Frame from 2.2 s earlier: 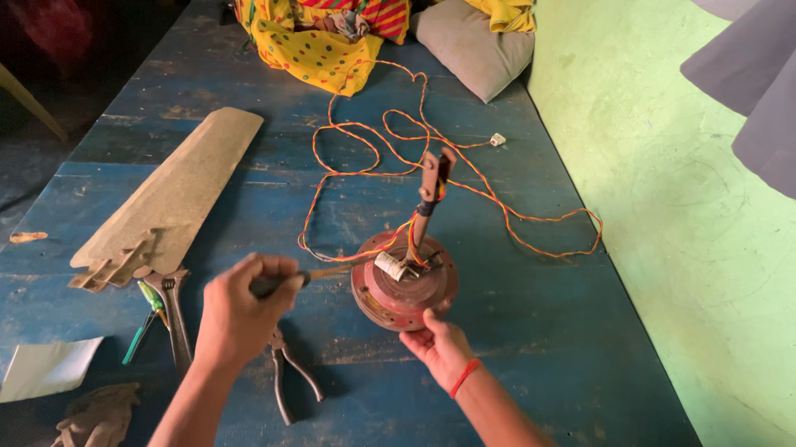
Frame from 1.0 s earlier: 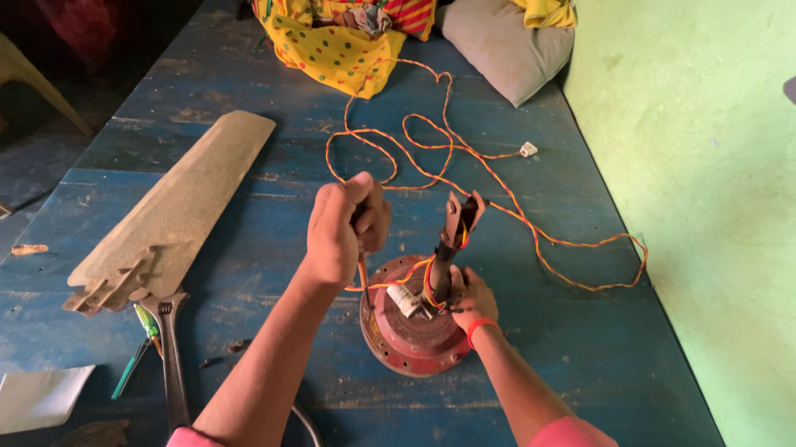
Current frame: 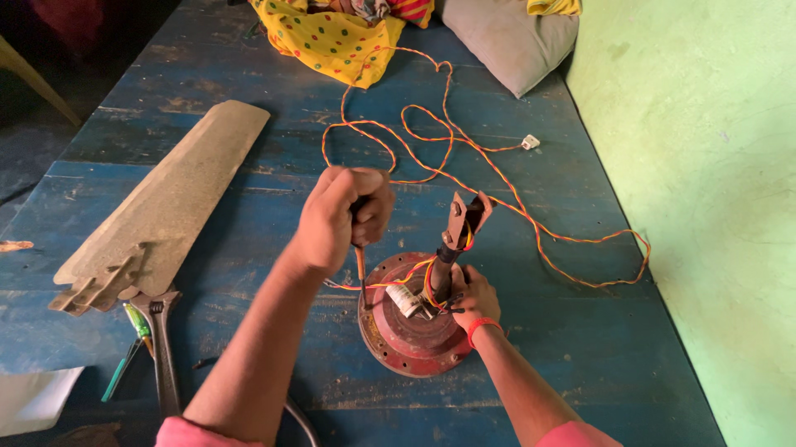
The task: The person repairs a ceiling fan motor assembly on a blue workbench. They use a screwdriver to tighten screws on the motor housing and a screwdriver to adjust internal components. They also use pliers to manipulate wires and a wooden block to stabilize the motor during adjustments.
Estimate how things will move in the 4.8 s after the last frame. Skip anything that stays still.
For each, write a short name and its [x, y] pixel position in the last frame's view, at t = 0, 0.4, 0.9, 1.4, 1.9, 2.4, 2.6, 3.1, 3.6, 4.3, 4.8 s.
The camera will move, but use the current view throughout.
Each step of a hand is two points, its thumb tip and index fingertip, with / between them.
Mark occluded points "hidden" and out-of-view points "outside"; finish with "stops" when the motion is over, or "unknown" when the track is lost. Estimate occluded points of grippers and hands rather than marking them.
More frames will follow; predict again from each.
black-handled screwdriver: [359, 253] [362, 252] [382, 242] hidden hidden hidden hidden hidden hidden [330, 281] [364, 343]
red ceiling fan motor with downrod: [418, 312] [417, 316] [417, 317] [422, 329] [424, 319] [425, 318] [426, 315] [429, 305] stops
left hand: [371, 175]/[357, 218] [383, 199]/[388, 228] [439, 198]/[385, 235] [427, 244]/[376, 263] [407, 219]/[379, 253] [403, 190]/[365, 233] [392, 181]/[361, 233] [382, 182]/[360, 237] [400, 191]/[385, 242] [252, 257]/[223, 328] [324, 282]/[320, 337]
right hand: [452, 272]/[457, 282] [453, 278]/[459, 284] [437, 285]/[439, 270] [425, 276]/[434, 240] [418, 278]/[428, 260] [413, 279]/[413, 266] [415, 277]/[408, 260] [419, 253]/[412, 250] [415, 261]/[429, 253] [414, 261]/[438, 253] [450, 273]/[464, 269]

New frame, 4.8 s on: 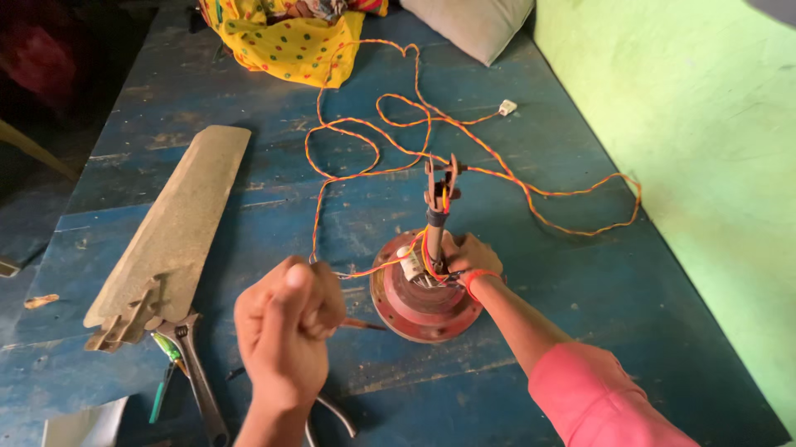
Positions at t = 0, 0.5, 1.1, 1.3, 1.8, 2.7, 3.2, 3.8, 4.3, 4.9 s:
black-handled screwdriver: [341, 322] [394, 306] [416, 292] [410, 294] [407, 294] [411, 294] [418, 291] [430, 299] hidden hidden
left hand: [293, 274]/[301, 323] [368, 229]/[381, 274] [427, 237]/[419, 273] [419, 225]/[405, 267] [408, 219]/[400, 263] [411, 216]/[410, 254] [461, 252]/[448, 273] [477, 281]/[426, 310] [463, 274]/[441, 310] [422, 276]/[412, 320]
right hand: [442, 249]/[456, 243] [460, 236]/[473, 253] [461, 237]/[474, 255] [459, 239]/[471, 254] [458, 242]/[467, 249] [458, 235]/[469, 254] [451, 253]/[469, 254] [449, 239]/[464, 254] [433, 255]/[453, 239] [432, 251]/[454, 238]

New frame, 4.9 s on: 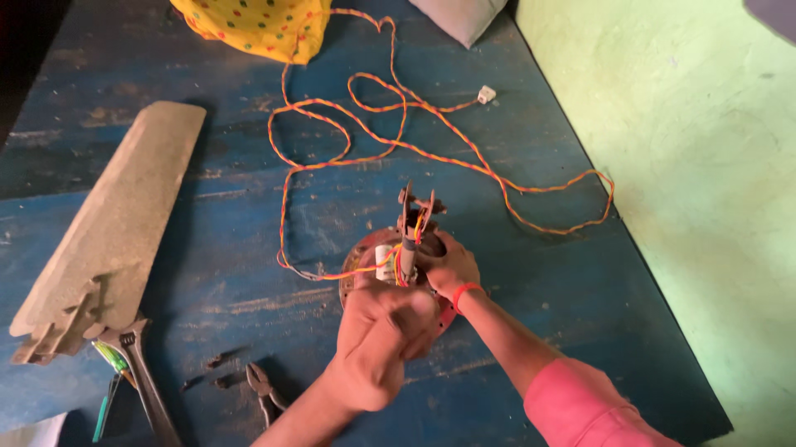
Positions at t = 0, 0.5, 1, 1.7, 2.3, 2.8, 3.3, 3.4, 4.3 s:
black-handled screwdriver: hidden hidden hidden [280, 396] [279, 396] [293, 392] [327, 357] hidden hidden
red ceiling fan motor with downrod: [399, 281] [402, 282] [402, 276] [412, 278] [415, 277] [421, 279] [421, 273] [423, 271] [421, 280]
left hand: [403, 295]/[390, 341] [386, 295]/[392, 347] [334, 299]/[383, 329] [203, 334]/[246, 389] [201, 334]/[236, 387] [227, 325]/[259, 379] [299, 302]/[324, 343] [326, 274]/[345, 333] [361, 247]/[371, 303]
right hand: [409, 247]/[432, 233] [419, 249]/[436, 236] [411, 244]/[436, 238] [419, 246]/[430, 230] [434, 224]/[435, 226] [445, 243]/[438, 229] [453, 231]/[450, 212] [459, 238]/[467, 225] [456, 255]/[463, 243]

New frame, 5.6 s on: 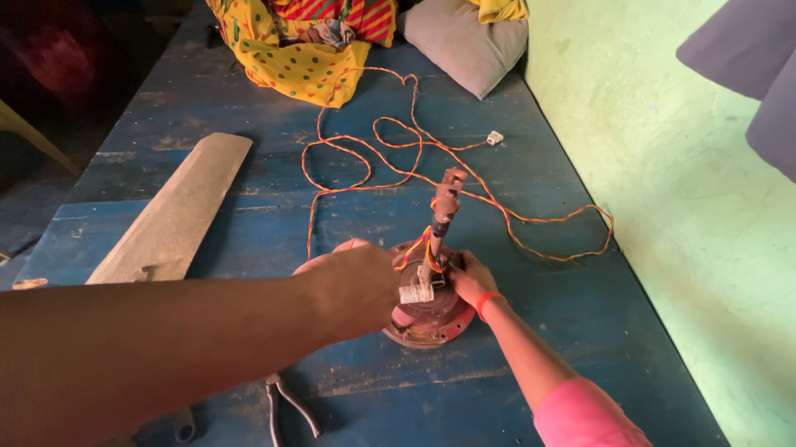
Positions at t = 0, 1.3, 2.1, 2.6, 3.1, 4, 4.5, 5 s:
black-handled screwdriver: hidden hidden [378, 320] [383, 324] [396, 320] [396, 314] [386, 306] [388, 298]
red ceiling fan motor with downrod: [424, 291] [414, 289] [412, 289] [410, 294] [413, 290] stops
left hand: [339, 314]/[342, 313] [345, 328]/[347, 331] [327, 332]/[329, 331] [314, 332]/[314, 336] [333, 325]/[330, 328] [325, 336]/[330, 336] [318, 336]/[322, 338] [339, 313]/[338, 314]
right hand: [448, 264]/[457, 253] [429, 253]/[443, 252] [414, 246]/[442, 253] [443, 266]/[448, 258] [446, 264]/[448, 259] [436, 266]/[445, 260] [423, 256]/[442, 261] [413, 245]/[438, 257]

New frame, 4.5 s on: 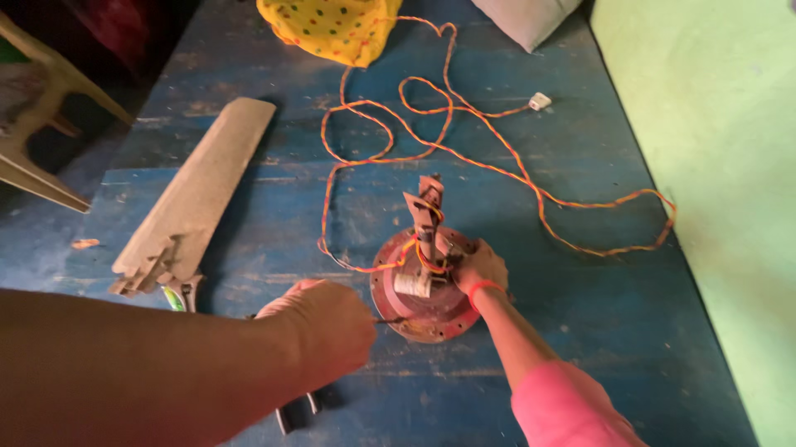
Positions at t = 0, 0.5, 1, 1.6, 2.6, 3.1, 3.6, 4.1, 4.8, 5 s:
black-handled screwdriver: [378, 322] [380, 314] [372, 331] [320, 358] [327, 322] [326, 308] stops
red ceiling fan motor with downrod: [427, 283] [426, 282] [432, 288] [430, 284] [409, 301] [403, 295] [427, 285] [425, 284] [430, 285] [436, 280]
left hand: [299, 355]/[305, 356] [321, 332]/[322, 332] [321, 347]/[325, 343] [292, 393]/[275, 376] [315, 363]/[305, 345] [320, 357]/[306, 333] stops
right hand: [444, 248]/[469, 252] [428, 240]/[462, 249] [426, 240]/[465, 249] [458, 257]/[476, 251] [413, 341]/[417, 341] [410, 353]/[407, 341] [474, 289]/[478, 283] [479, 291]/[488, 289] [483, 291]/[488, 282] [485, 275]/[493, 265]

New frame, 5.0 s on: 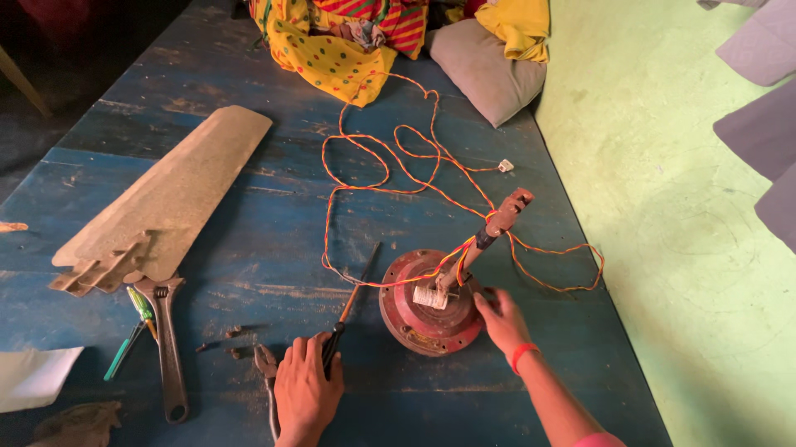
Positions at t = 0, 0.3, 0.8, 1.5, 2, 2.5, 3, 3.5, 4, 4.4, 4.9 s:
black-handled screwdriver: [348, 307] [346, 307] [348, 309] [358, 310] [361, 308] [361, 308] [360, 308] [357, 305] [450, 304] [462, 303] [469, 299]
left hand: [337, 356]/[326, 335] [336, 356]/[325, 335] [337, 358]/[325, 335] [345, 360]/[332, 338] [347, 359]/[335, 338] [350, 358]/[336, 336] [349, 358]/[335, 336] [346, 328]/[339, 312] [474, 312]/[458, 287] [490, 317]/[469, 283] [494, 314]/[470, 278]
right hand: [478, 296]/[480, 291] [478, 300]/[469, 298] [437, 350]/[436, 358] [473, 330]/[476, 330] [484, 324]/[487, 310] [474, 342]/[484, 336] [455, 350]/[467, 351] [471, 336]/[492, 322] stops

